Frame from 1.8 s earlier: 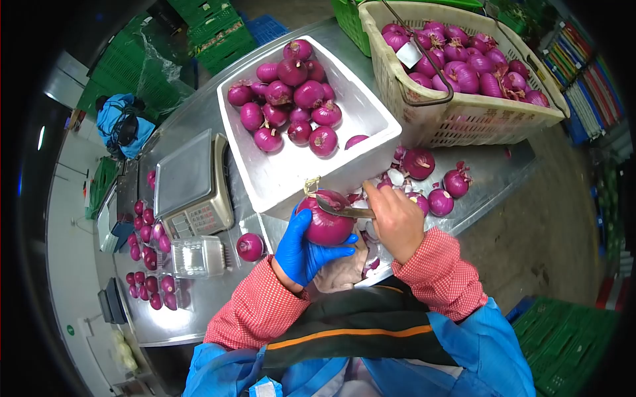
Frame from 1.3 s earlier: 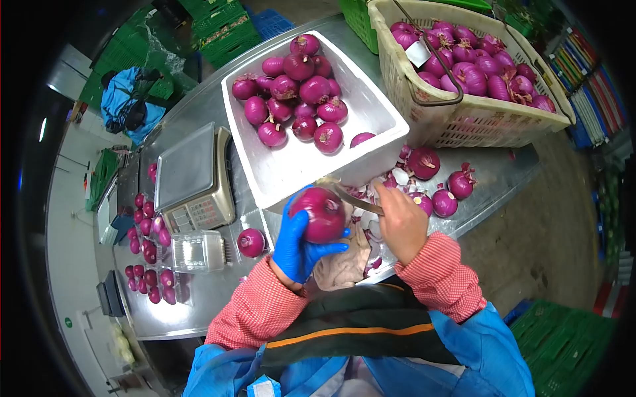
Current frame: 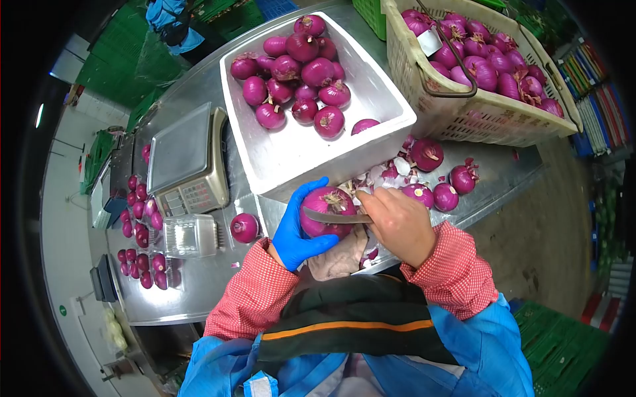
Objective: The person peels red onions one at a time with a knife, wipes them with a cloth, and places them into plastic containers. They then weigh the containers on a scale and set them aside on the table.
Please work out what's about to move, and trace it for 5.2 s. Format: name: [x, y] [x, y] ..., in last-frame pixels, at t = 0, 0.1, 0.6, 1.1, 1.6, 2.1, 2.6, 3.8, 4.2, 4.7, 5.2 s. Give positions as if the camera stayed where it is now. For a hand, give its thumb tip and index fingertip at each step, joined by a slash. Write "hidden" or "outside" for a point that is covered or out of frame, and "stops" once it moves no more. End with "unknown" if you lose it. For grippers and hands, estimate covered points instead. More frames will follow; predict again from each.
metal knife: [340, 218] [341, 215] [370, 194] [368, 197] [343, 217] [359, 199] [346, 221] [332, 205] [256, 228] [240, 208] [214, 254]
red onion: [327, 213] [327, 214] [319, 213] [326, 215] [325, 221] [319, 221] [305, 218] [310, 233] [246, 231] [255, 245] [213, 293]
red onion: [244, 227] [244, 227] [244, 227] [244, 227] [244, 227] [244, 227] [244, 227] [244, 227] [241, 227] [243, 219] [223, 279]
clear plastic container: [245, 228] [245, 228] [245, 228] [245, 228] [245, 228] [245, 228] [245, 228] [245, 228] [245, 228] [253, 238] [220, 284]
left hand: [339, 242]/[322, 181] [338, 245]/[323, 182] [331, 246]/[315, 182] [343, 241]/[315, 182] [318, 243]/[330, 192] [301, 226]/[323, 195] [303, 223]/[299, 191] [324, 261]/[292, 198] [249, 241]/[230, 218] [242, 254]/[239, 247] [196, 278]/[194, 278]
right hand: [372, 215]/[362, 195] [373, 213]/[364, 193] [391, 198]/[384, 181] [383, 198]/[379, 181] [371, 206]/[364, 191] [352, 216]/[351, 193] [335, 227]/[338, 215] [326, 225]/[313, 219] [255, 247]/[246, 212] [245, 224]/[245, 210] [228, 257]/[217, 244]

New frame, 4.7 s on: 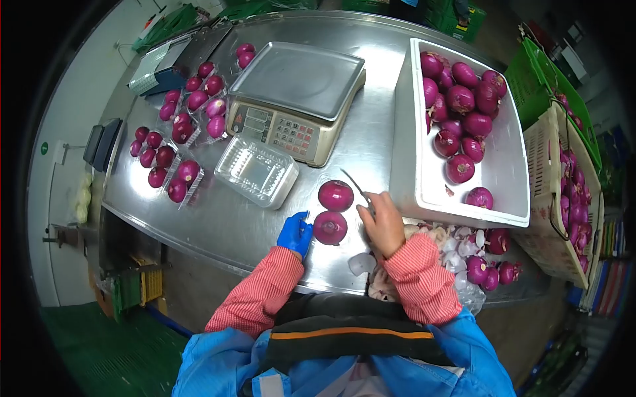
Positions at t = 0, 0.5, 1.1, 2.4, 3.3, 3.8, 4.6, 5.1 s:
metal knife: [361, 192] [309, 221] [242, 206] hidden [486, 261] [505, 276] [477, 267] [490, 265]
red onion: [330, 227] [242, 241] [197, 212] [229, 235] stops
red onion: [336, 196] [266, 236] [208, 195] [255, 221] stops
red onion: [459, 169] [459, 169] [459, 169] [466, 172] [477, 263] [472, 252] [469, 262] [473, 261]
clear plastic container: [331, 218] [254, 238] [205, 203] hidden [238, 225] stops
clear plastic container: [255, 172] [255, 172] [253, 168] [400, 254] stops
left hand: [309, 227]/[308, 217] [231, 217]/[226, 214] [180, 190]/[168, 180] [463, 190]/[477, 162] [484, 288]/[491, 231] [469, 278]/[495, 224] [475, 284]/[479, 237] [474, 295]/[482, 239]
right hand: [358, 210]/[364, 197] [325, 235]/[323, 215] [265, 205]/[264, 204] [440, 276]/[444, 273] [487, 269]/[503, 251] [488, 285]/[489, 278] [487, 281]/[497, 266] [494, 274]/[501, 260]

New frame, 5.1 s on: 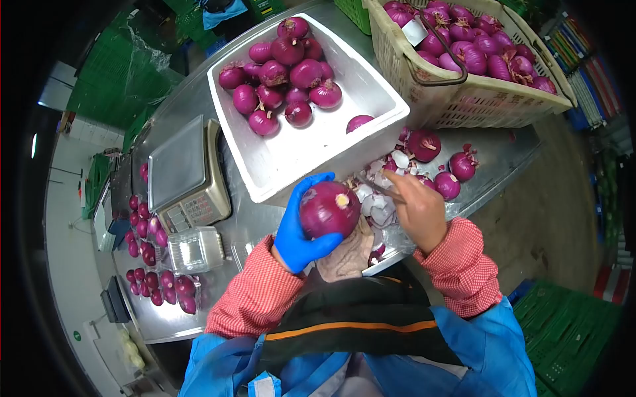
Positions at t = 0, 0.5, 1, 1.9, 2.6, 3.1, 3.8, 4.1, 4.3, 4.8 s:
metal knife: [382, 190] [361, 198] [374, 178] [375, 229] [397, 199] [373, 221] [380, 208] stops
red onion: [329, 210] [337, 207] [349, 208] [338, 205] [342, 208] [339, 207] [335, 196] stops
left hand: [342, 246]/[324, 182] [359, 228]/[326, 173] [343, 220]/[343, 188] [345, 215]/[324, 185] [346, 214]/[336, 187] [341, 212]/[341, 187] [342, 201]/[329, 177] [346, 207]/[325, 178] [347, 211]/[319, 176] [352, 213]/[320, 179]
right hand: [398, 194]/[391, 175] [346, 226]/[353, 179] [372, 197]/[364, 197] [399, 235]/[397, 214] [390, 220]/[385, 214] [396, 224]/[392, 202] [388, 223]/[387, 200] [393, 222]/[392, 196] [396, 218]/[394, 192] [397, 216]/[395, 192]

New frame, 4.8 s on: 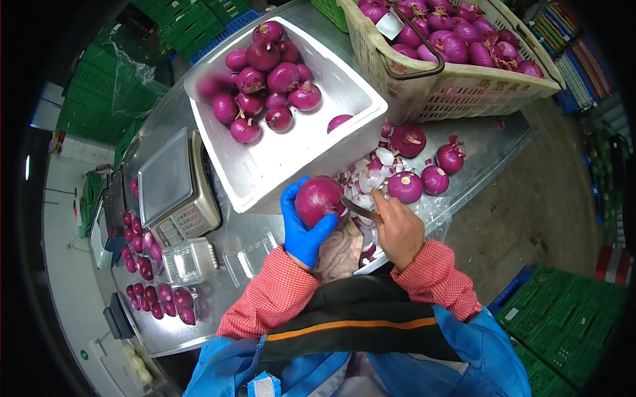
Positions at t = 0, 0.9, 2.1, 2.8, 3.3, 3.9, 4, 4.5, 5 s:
metal knife: [363, 210] [358, 214] [361, 207] [358, 205] [364, 198] [360, 209] [368, 195] [369, 212] [370, 208]
red onion: [320, 201] [323, 200] [321, 194] [324, 195] [328, 200] [338, 203] [340, 205] [334, 202] [338, 212]
left hand: [334, 217]/[301, 184] [316, 205]/[321, 182] [319, 199]/[316, 178] [325, 200]/[313, 183] [338, 210]/[311, 187] [340, 212]/[328, 187] [341, 217]/[330, 190] [332, 208]/[328, 182] [338, 213]/[335, 189]
right hand: [382, 216]/[377, 192] [381, 214]/[376, 194] [379, 213]/[374, 188] [374, 220]/[370, 199] [377, 208]/[376, 188] [371, 204]/[371, 186] [373, 198]/[380, 188] [389, 213]/[385, 188] [384, 206]/[381, 188]

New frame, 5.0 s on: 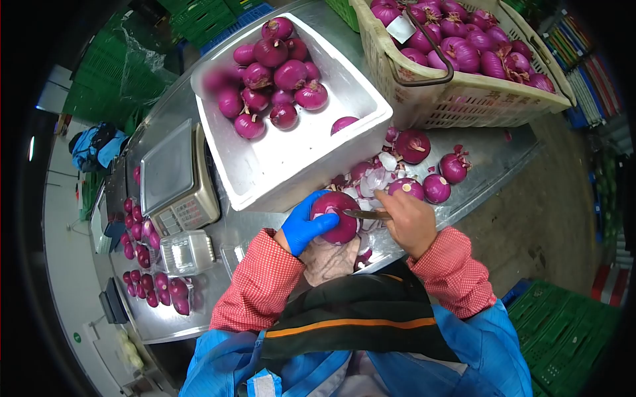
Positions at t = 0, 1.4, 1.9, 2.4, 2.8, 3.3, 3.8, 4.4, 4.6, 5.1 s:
metal knife: [368, 214] [365, 218] [384, 189] [373, 215] [373, 207] [383, 187] [372, 181] [371, 217] [373, 212] [381, 185]
red onion: [335, 216] [326, 202] [342, 214] [334, 206] [338, 206] [342, 212] [346, 221] [334, 211] [338, 213] [344, 222]
left hand: [335, 218]/[334, 193] [324, 212]/[316, 184] [343, 228]/[335, 190] [328, 218]/[328, 185] [336, 224]/[327, 182] [337, 224]/[339, 191] [341, 226]/[343, 197] [330, 210]/[331, 191] [345, 219]/[334, 194] [346, 223]/[346, 198]
right hand: [382, 213]/[381, 195] [380, 225]/[378, 206] [376, 210]/[371, 212] [379, 222]/[381, 196] [381, 220]/[383, 203] [375, 208]/[371, 197] [372, 203]/[377, 194] [389, 219]/[389, 197] [381, 218]/[382, 200] [376, 204]/[378, 193]

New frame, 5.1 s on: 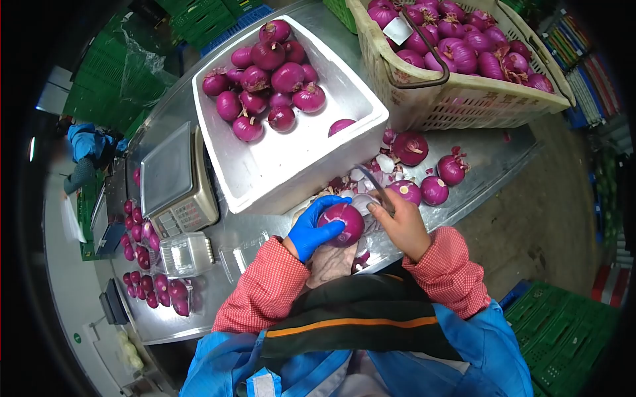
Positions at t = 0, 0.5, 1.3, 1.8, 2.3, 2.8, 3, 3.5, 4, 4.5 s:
metal knife: [378, 188] [366, 210] [354, 222] [369, 193] [355, 220] [365, 191] [368, 178] [340, 202] [315, 233] [323, 231]
red onion: [340, 224] [330, 215] [341, 228] [346, 215] [331, 207] [343, 217] [340, 221] [311, 236] [286, 241] [253, 256]
left hand: [342, 226]/[343, 201] [330, 219]/[327, 194] [343, 229]/[341, 208] [347, 221]/[338, 187] [346, 221]/[320, 186] [357, 234]/[340, 191] [348, 245]/[336, 194] [309, 252]/[307, 206] [294, 258]/[278, 211] [261, 269]/[248, 235]
right hand: [372, 207]/[374, 196] [381, 218]/[383, 201] [365, 219]/[366, 205] [366, 213]/[363, 203] [379, 226]/[376, 205] [355, 212]/[362, 191] [359, 200]/[367, 189] [326, 238]/[330, 217] [330, 237]/[329, 225] [325, 235]/[324, 226]

